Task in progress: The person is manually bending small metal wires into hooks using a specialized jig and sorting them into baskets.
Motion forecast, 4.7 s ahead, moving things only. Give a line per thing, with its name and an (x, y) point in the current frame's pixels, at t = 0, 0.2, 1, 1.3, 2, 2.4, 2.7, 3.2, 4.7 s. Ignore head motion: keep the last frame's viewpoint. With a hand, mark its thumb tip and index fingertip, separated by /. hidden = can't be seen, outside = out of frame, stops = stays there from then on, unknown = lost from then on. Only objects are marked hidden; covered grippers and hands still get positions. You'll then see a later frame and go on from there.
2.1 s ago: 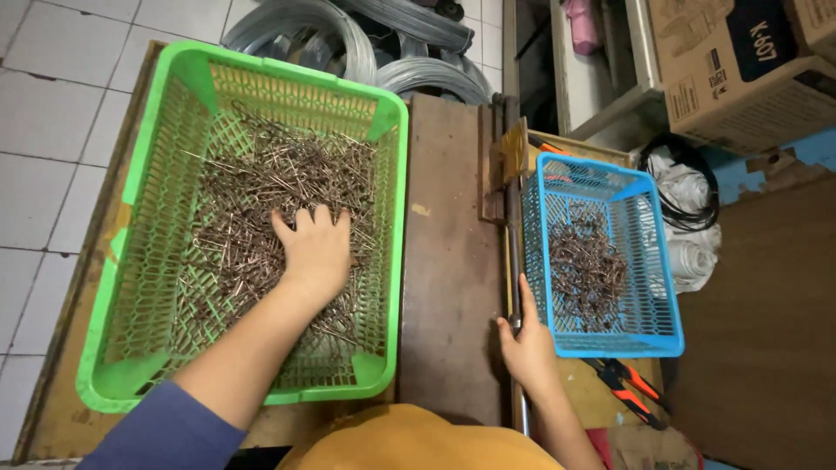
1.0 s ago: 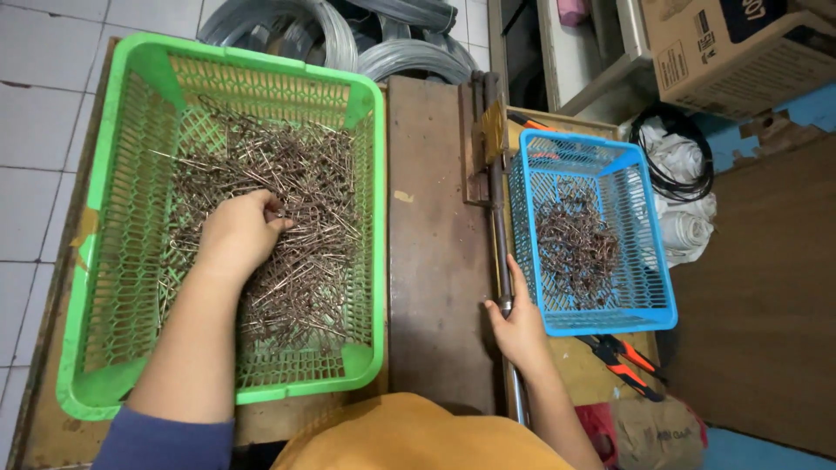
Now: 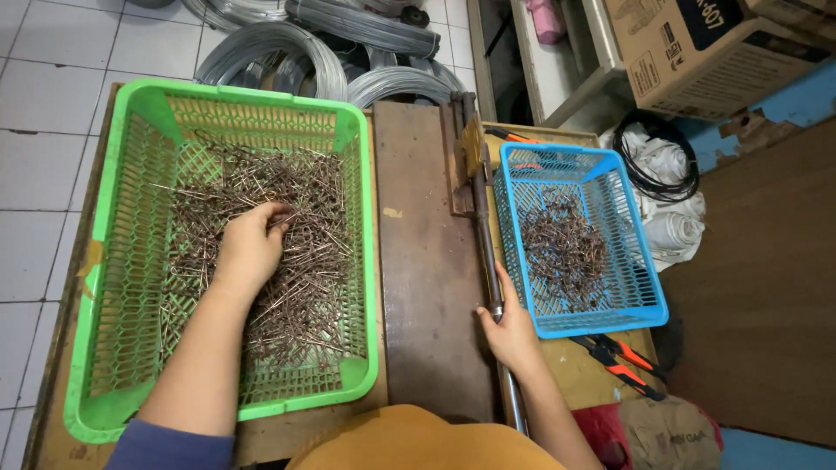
metal jig lever with chrome handle: (489, 261) (488, 261) (490, 259) (488, 260) (497, 262) (555, 233) (560, 234) (545, 247) (508, 255)
small bent copper-colored wire: hidden hidden (290, 204) (307, 218) (391, 184) (429, 168) (436, 167) (452, 178) (478, 168)
left hand: (283, 230)/(290, 214) (286, 227)/(283, 210) (282, 207)/(288, 199) (307, 237)/(304, 221) (398, 239)/(403, 232) (421, 157)/(408, 158) (418, 158)/(399, 160) (449, 165)/(429, 172) (575, 300)/(587, 257)
right hand: (480, 315)/(497, 264) (481, 315)/(497, 264) (483, 312)/(499, 262) (480, 313)/(496, 261) (490, 315)/(508, 263) (554, 285)/(557, 225) (560, 283)/(562, 224) (548, 296)/(552, 241) (499, 310)/(508, 321)

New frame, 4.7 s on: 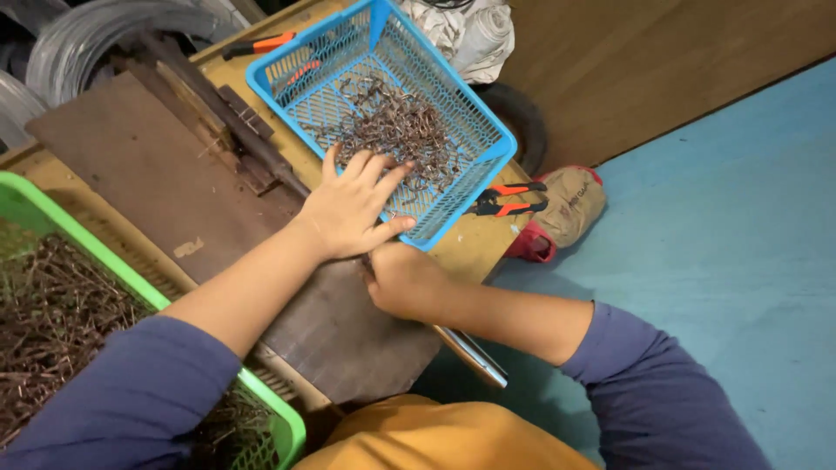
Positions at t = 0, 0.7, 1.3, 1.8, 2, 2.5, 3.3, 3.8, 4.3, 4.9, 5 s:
metal jig lever with chrome handle: (329, 218) (326, 220) (327, 224) (326, 217) (326, 221) (321, 221) (330, 231) (326, 181) (326, 178) (325, 177) (331, 184)
small bent copper-colored wire: (216, 148) (216, 148) (216, 148) (216, 148) (216, 148) (216, 148) (216, 148) (221, 150) (229, 158) (261, 183) (266, 182)
left hand: (416, 226)/(405, 167) (408, 215)/(403, 167) (406, 216)/(402, 170) (406, 213)/(399, 164) (403, 212)/(397, 162) (394, 205)/(377, 163) (216, 152)/(205, 156) (216, 154)/(209, 154) (221, 172)/(210, 169) (247, 184)/(242, 180) (246, 191)/(241, 187)
right hand: (360, 275)/(378, 273) (365, 280)/(381, 282) (365, 279)/(373, 277) (352, 271)/(366, 269) (365, 279)/(375, 276) (354, 274)/(349, 250) (359, 285)/(340, 230) (361, 241)/(327, 162) (365, 247)/(329, 160) (364, 242)/(326, 156) (369, 246)/(333, 163)

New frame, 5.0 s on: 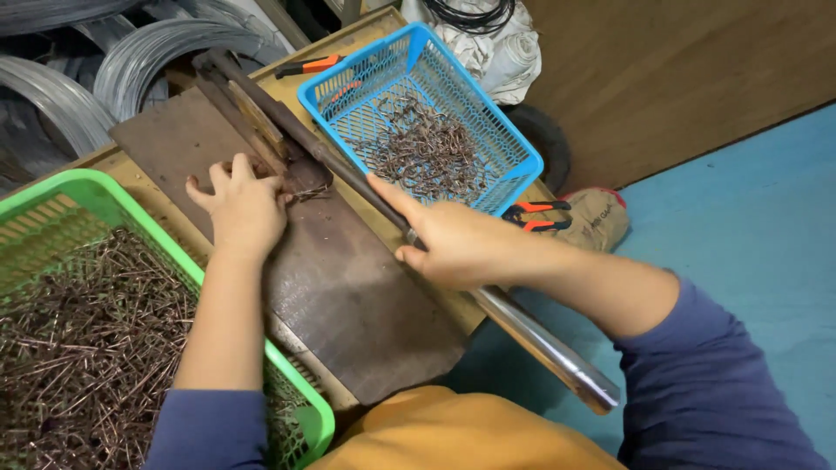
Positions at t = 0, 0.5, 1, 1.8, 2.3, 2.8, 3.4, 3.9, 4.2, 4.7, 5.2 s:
metal jig lever with chrome handle: (374, 196) (365, 234) (362, 236) (352, 228) (356, 225) (361, 224) (355, 222) (356, 224) stops
small bent copper-colored wire: (307, 193) (217, 238) hidden hidden hidden hidden hidden hidden hidden hidden hidden
small bent copper-colored wire: hidden hidden hidden hidden hidden hidden hidden (93, 342) (82, 336) (53, 319) (78, 328)
left hand: (287, 201)/(283, 196) (202, 239)/(199, 245) (220, 207)/(221, 185) (199, 330)/(107, 313) (202, 318)/(116, 296) (196, 339)/(113, 300) (98, 354)/(99, 343) (98, 345)/(92, 336) (30, 331)/(38, 312) (54, 336)/(41, 303) (68, 339)/(59, 303)
right hand: (405, 254)/(375, 177) (390, 282)/(380, 231) (391, 285)/(379, 236) (389, 282)/(374, 231) stops

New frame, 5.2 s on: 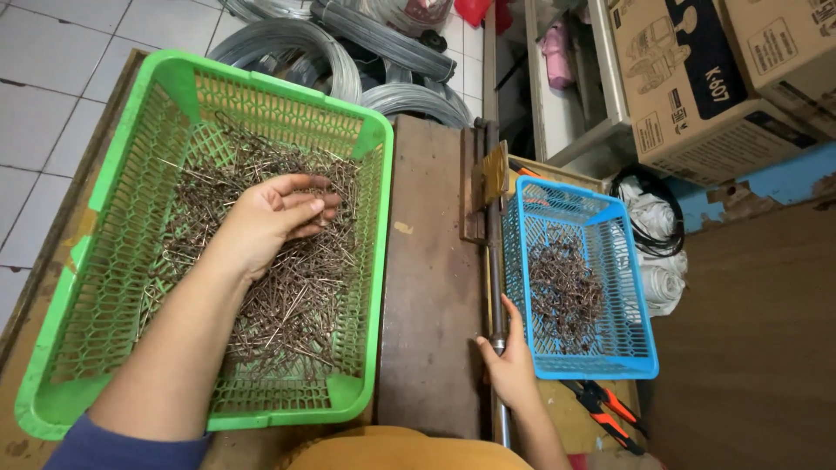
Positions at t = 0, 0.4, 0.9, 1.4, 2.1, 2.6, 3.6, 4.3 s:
metal jig lever with chrome handle: (495, 290) (496, 289) (497, 290) (497, 292) (498, 294) (504, 294) (504, 301) (510, 302)
small bent copper-colored wire: (321, 202) (322, 201) (339, 227) (352, 248) (374, 232) (450, 191) (444, 193) (440, 191)
left hand: (317, 204)/(325, 181) (306, 190)/(337, 182) (333, 227)/(343, 206) (345, 251)/(347, 248) (370, 241)/(368, 225) (441, 196)/(433, 184) (433, 173)/(425, 170) (424, 172)/(424, 169)
right hand: (483, 344)/(505, 296) (484, 342)/(505, 297) (485, 345)/(506, 298) (487, 344)/(508, 296) (481, 345)/(506, 295) (488, 353)/(510, 298) (493, 355)/(509, 304) (503, 362)/(519, 300)

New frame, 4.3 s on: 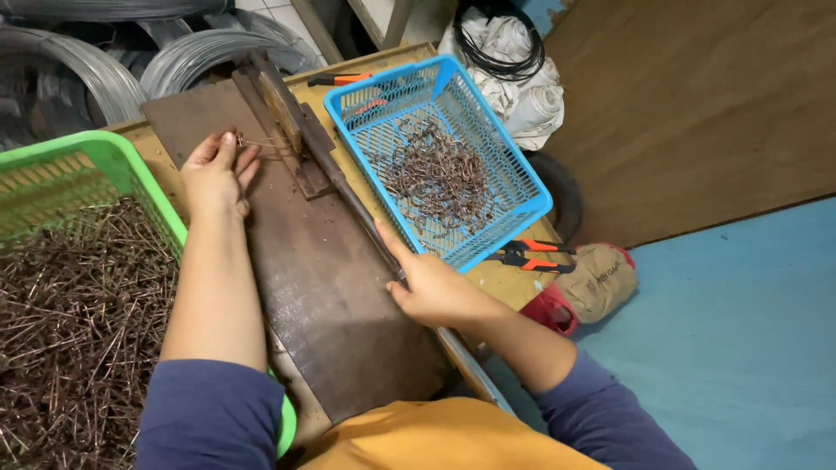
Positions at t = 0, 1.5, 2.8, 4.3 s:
small bent copper-colored wire: (260, 146) (290, 141) (292, 141) (300, 146)
left hand: (225, 135)/(224, 131) (278, 136)/(270, 136) (280, 144)/(274, 144) (425, 216)/(428, 181)
right hand: (393, 291)/(380, 222) (394, 283)/(376, 216) (385, 282)/(377, 223) (389, 271)/(393, 249)

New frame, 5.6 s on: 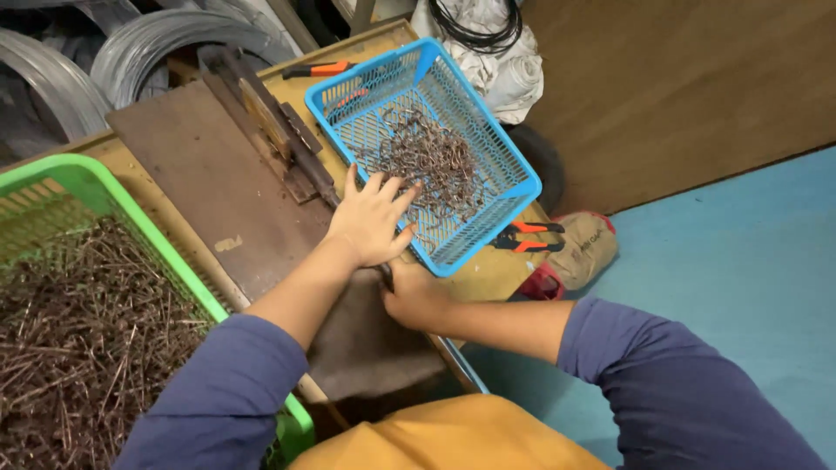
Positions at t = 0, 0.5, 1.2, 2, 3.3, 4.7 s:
metal jig lever with chrome handle: (353, 228) (361, 242) (356, 243) (353, 240) (373, 223) (356, 225)
small bent copper-colored wire: (274, 162) (268, 158) (261, 154) (263, 154) (290, 198) hidden
left hand: (412, 228)/(414, 190) (344, 179)/(334, 166) (258, 161)/(250, 161) (260, 161)/(250, 159) (264, 203)/(261, 197) (222, 197)/(171, 144)
right hand: (386, 294)/(386, 263) (374, 289)/(376, 257) (372, 300)/(365, 243) (374, 299)/(365, 240) (394, 286)/(383, 222) (382, 283)/(371, 235)

